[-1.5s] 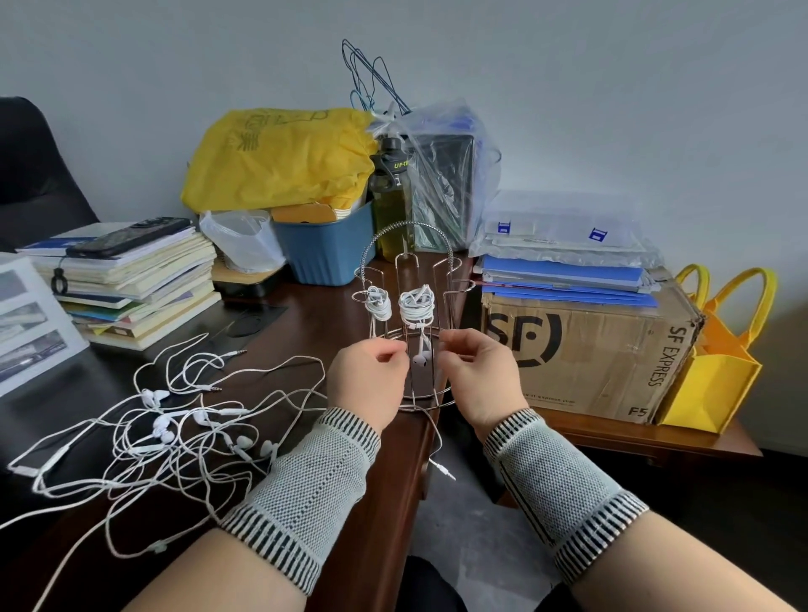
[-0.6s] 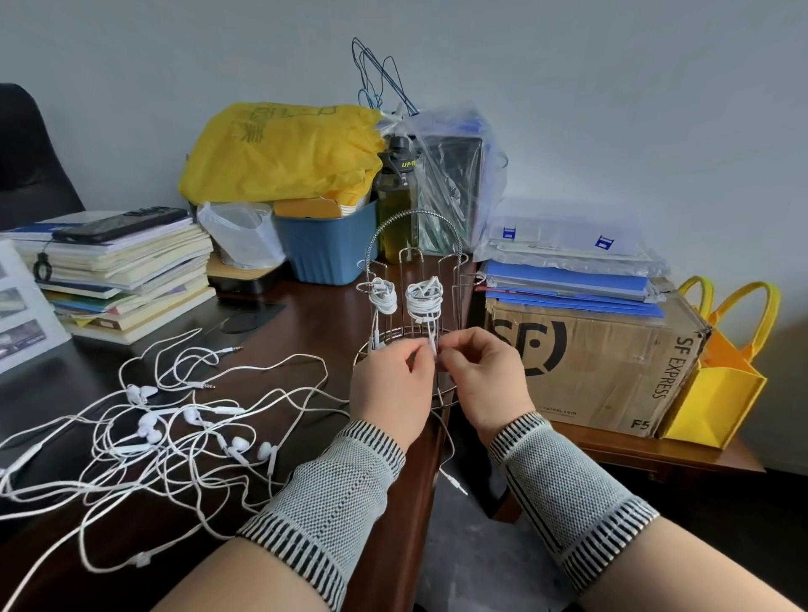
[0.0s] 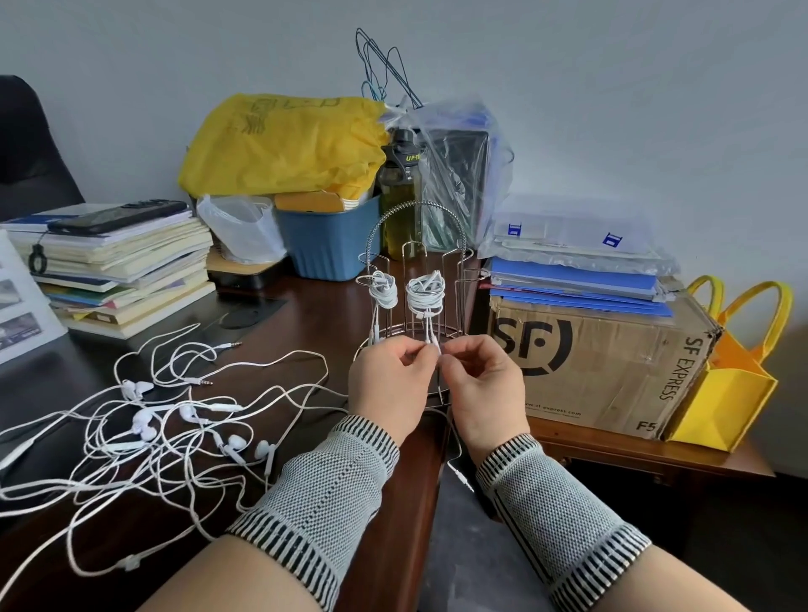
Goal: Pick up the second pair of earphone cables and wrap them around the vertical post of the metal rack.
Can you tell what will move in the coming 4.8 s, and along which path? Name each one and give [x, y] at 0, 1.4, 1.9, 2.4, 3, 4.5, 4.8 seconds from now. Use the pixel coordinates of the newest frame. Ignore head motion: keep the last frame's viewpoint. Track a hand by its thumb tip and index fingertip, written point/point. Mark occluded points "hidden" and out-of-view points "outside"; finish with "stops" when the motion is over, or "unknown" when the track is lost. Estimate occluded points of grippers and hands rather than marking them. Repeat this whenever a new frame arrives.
metal wire rack: [418, 300] [418, 300] [418, 300] [418, 308] [398, 301] [397, 294] [397, 294]
coiled white earphones: [427, 297] [425, 297] [369, 270] stops
white earphones with long cable: [247, 445] [247, 445] [247, 445] [247, 445] [247, 445] [247, 445] [288, 435]
left hand: [430, 341]/[436, 353] [425, 355]/[426, 379] [423, 354]/[418, 386] [383, 350]/[394, 360] [379, 366]/[385, 358] [367, 361]/[371, 340] [269, 328]/[294, 317]
right hand: [443, 357]/[442, 351] [434, 356]/[434, 365] [437, 363]/[431, 365] [439, 390]/[444, 340] [397, 373]/[418, 363] [396, 375]/[399, 378] [392, 397]/[391, 402]

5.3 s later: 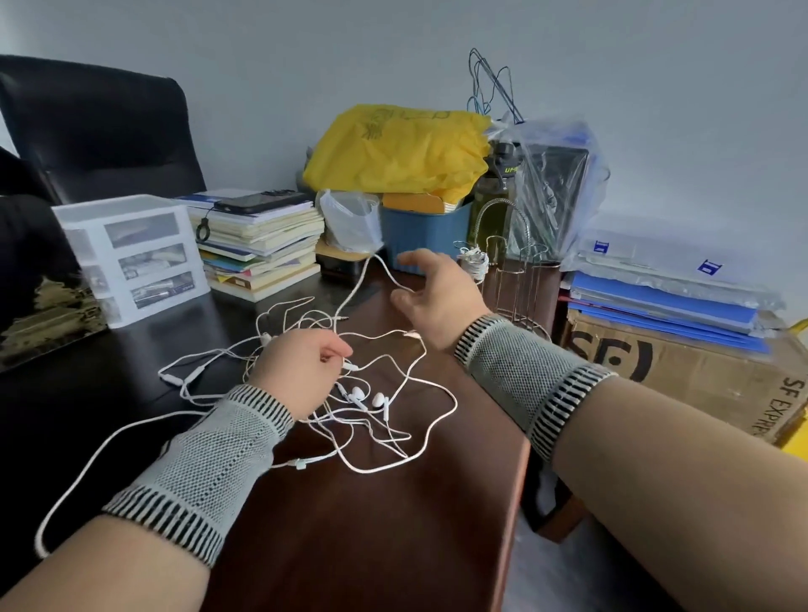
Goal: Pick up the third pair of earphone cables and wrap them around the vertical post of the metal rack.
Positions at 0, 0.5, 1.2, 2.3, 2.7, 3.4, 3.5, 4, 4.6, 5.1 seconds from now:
white earphones with long cable: [367, 394] [359, 399] [372, 401] [408, 360] [475, 290] [508, 252] [504, 255] [509, 278] [488, 270] [477, 274]
left hand: [334, 351]/[351, 351] [334, 369]/[359, 376] [360, 390]/[373, 392] [395, 361]/[415, 346] [438, 281]/[432, 254] [502, 263]/[497, 283] [506, 267]/[495, 293] [505, 278]/[508, 307] [484, 275]/[478, 300] [464, 290]/[469, 305]
right hand: [394, 294]/[391, 272] [372, 387]/[381, 395] [379, 403]/[388, 406] [408, 373]/[411, 368] [471, 301]/[479, 306] [513, 227]/[518, 229] [504, 236]/[515, 235] [519, 241]/[514, 248] [507, 258]/[506, 271] [494, 258]/[491, 263]

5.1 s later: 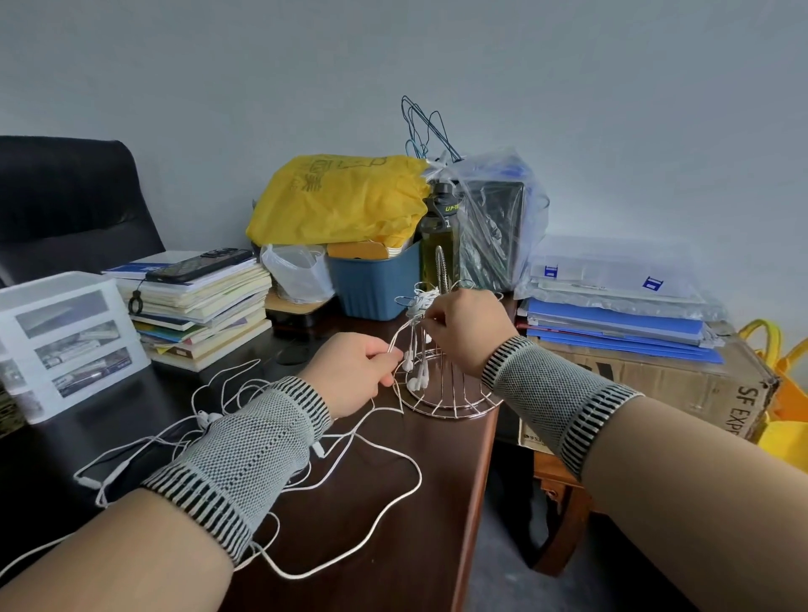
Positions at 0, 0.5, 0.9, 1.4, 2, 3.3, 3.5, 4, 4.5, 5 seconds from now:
white earphones with long cable: [407, 332] [407, 361] [402, 361] [434, 350] [413, 362] [441, 373] [407, 339] [461, 319] [413, 325] [461, 303]
left hand: [396, 349]/[403, 364] [368, 364]/[348, 385] [388, 355]/[390, 377] [339, 343]/[344, 368] [395, 352]/[401, 381] [367, 327]/[370, 349] [396, 327]/[396, 353] [347, 296]/[351, 313] [398, 309]/[399, 333] [339, 292]/[342, 308]
right hand: [425, 311]/[426, 315] [446, 361]/[445, 369] [427, 373]/[410, 315] [502, 347]/[505, 365] [423, 357]/[427, 385] [482, 337]/[481, 354] [406, 329]/[395, 357] [541, 334]/[530, 351] [419, 326]/[417, 352] [548, 312]/[532, 323]

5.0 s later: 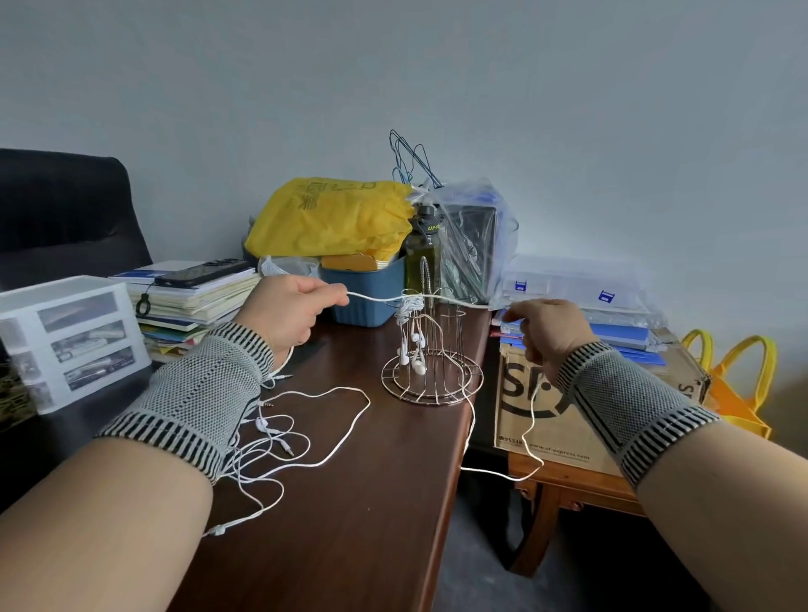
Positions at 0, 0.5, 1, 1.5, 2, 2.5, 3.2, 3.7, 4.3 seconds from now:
white earphones with long cable: [442, 299] [425, 307] [446, 319] [448, 305] [477, 406] [466, 385] [434, 388] [431, 388] [452, 383]
left hand: [343, 288]/[345, 302] [381, 290]/[384, 310] [369, 287]/[373, 303] [401, 296]/[399, 314] [412, 322]/[419, 325] [431, 322]/[427, 320] [421, 372]/[420, 379] [414, 370]/[418, 381] [438, 401]/[434, 400]
right hand: [511, 308]/[499, 317] [423, 295]/[426, 323] [483, 297]/[474, 304] [466, 298]/[465, 316] [500, 326]/[497, 339] [457, 350]/[460, 349] [442, 385]/[449, 388] [427, 391]/[442, 396] [447, 356]/[450, 364]

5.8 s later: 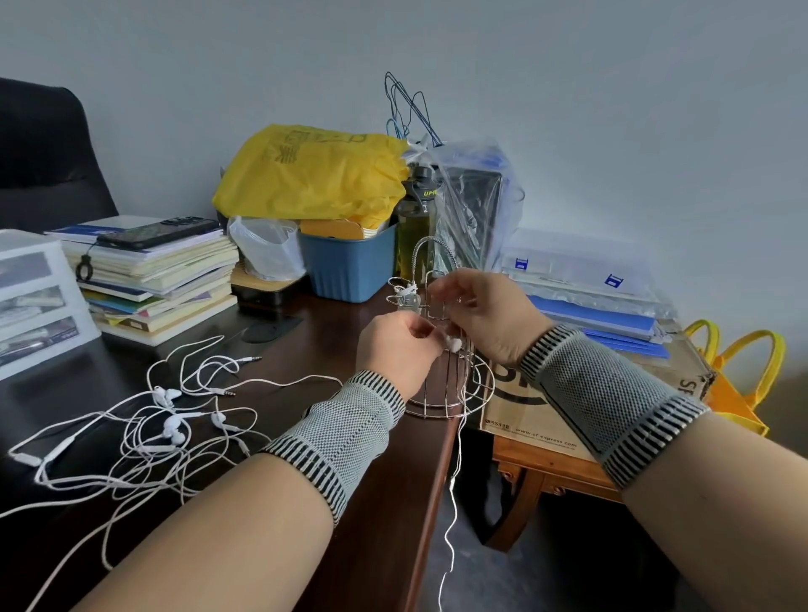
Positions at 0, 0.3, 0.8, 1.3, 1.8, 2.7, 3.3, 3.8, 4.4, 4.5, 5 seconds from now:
white earphones with long cable: [451, 338] [455, 330] [453, 329] [451, 359] [450, 370] [458, 324] [459, 321] [453, 327] [472, 332] [474, 329] [464, 339]
left hand: [446, 325]/[440, 341] [454, 320]/[448, 334] [439, 347]/[446, 358] [447, 366]/[470, 364] [457, 368]/[465, 370] [431, 329]/[435, 336] [444, 323]/[458, 334] [443, 334]/[469, 339] [454, 335]/[459, 326] [459, 333]/[464, 326] [455, 344]/[467, 354]
right hand: [457, 304]/[431, 295] [466, 301]/[439, 296] [468, 329]/[471, 324] [443, 392]/[427, 401] [472, 375]/[465, 392] [509, 321]/[503, 339] [472, 275]/[474, 295] [445, 355]/[453, 352] [505, 335]/[515, 357] [507, 323]/[520, 343] [452, 307]/[455, 311]

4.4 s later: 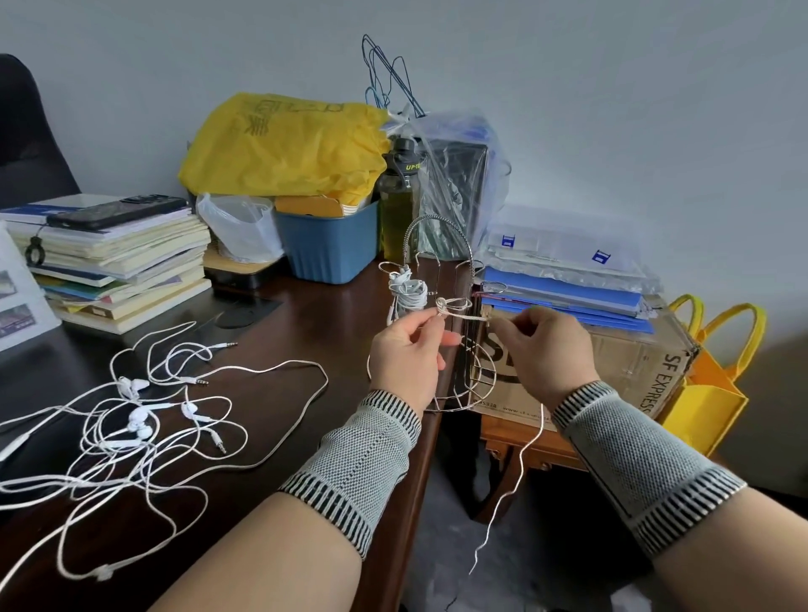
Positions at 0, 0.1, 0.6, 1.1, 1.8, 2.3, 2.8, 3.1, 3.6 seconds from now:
left hand: [438, 314]/[443, 305] [444, 312]/[448, 305] [439, 324]/[451, 334] [433, 332]/[448, 324] [432, 318]/[442, 313] [441, 304]/[454, 326] [432, 299]/[445, 319] [426, 299]/[442, 320] [431, 305]/[444, 322]
right hand: [491, 314]/[502, 336] [493, 300]/[507, 321] [436, 284]/[439, 289] [433, 327]/[422, 322] [437, 317]/[446, 335] [467, 338]/[478, 357] [474, 313]/[469, 303] [472, 309]/[457, 302] [491, 333]/[487, 341]

